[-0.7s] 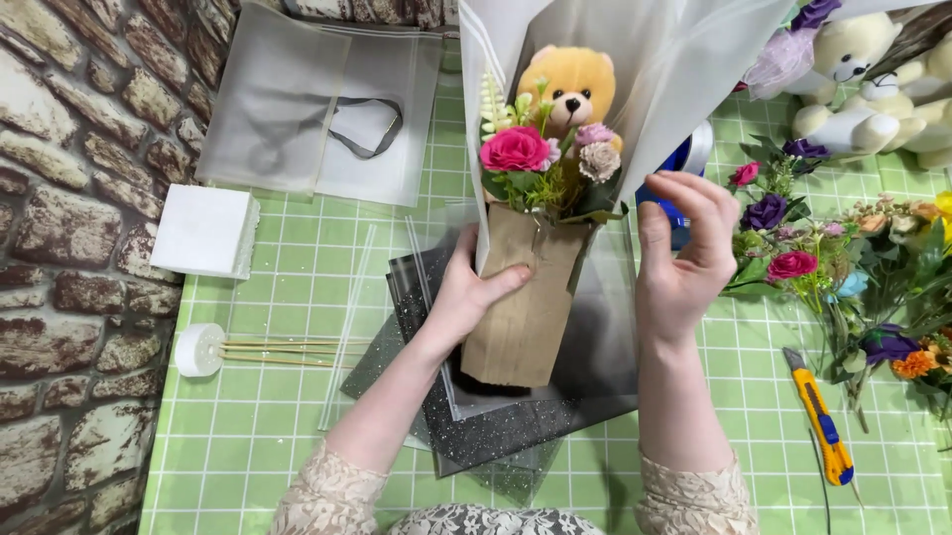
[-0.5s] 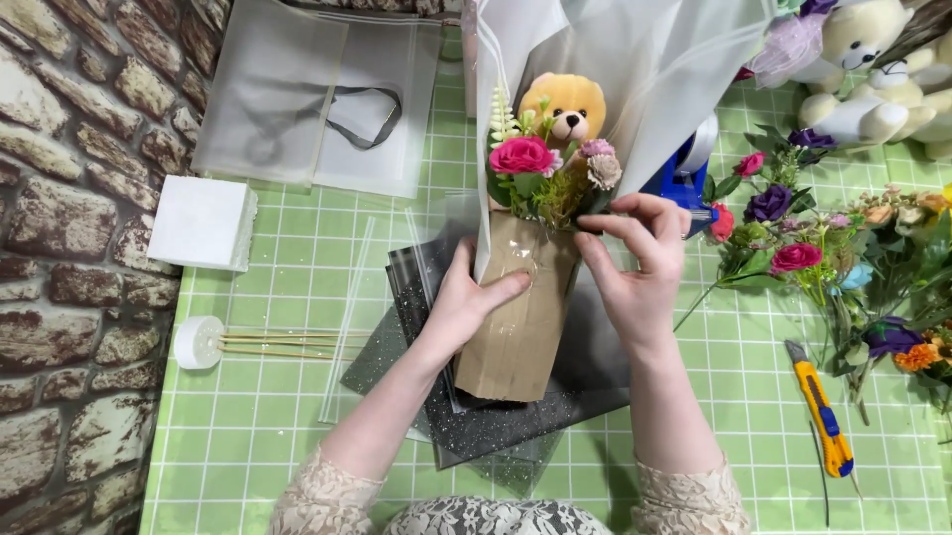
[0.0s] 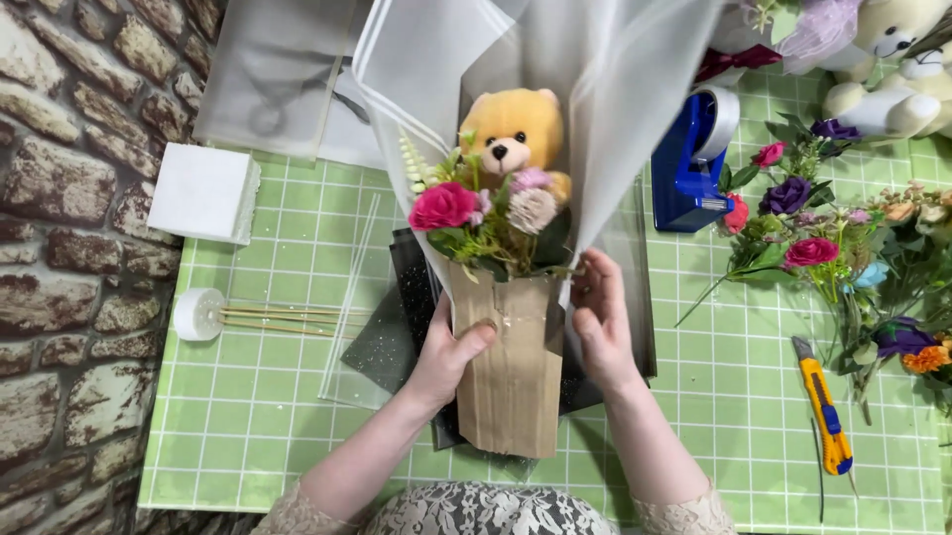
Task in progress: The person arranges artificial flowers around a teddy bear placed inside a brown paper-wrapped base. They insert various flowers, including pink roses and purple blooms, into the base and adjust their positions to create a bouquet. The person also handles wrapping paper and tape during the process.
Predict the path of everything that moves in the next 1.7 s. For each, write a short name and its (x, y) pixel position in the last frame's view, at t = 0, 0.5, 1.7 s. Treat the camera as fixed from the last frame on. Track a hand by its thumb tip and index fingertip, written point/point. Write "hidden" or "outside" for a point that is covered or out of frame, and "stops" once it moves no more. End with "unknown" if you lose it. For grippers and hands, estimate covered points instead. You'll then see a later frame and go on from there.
teddy bear and flower bouquet in brown base with translucent wrap: (509, 260) (499, 249) (561, 238)
left hand: (503, 322)/(483, 278) (484, 311)/(458, 277) (408, 272)/(374, 245)
right hand: (578, 307)/(587, 249) (544, 320)/(552, 262) (609, 315)/(614, 260)

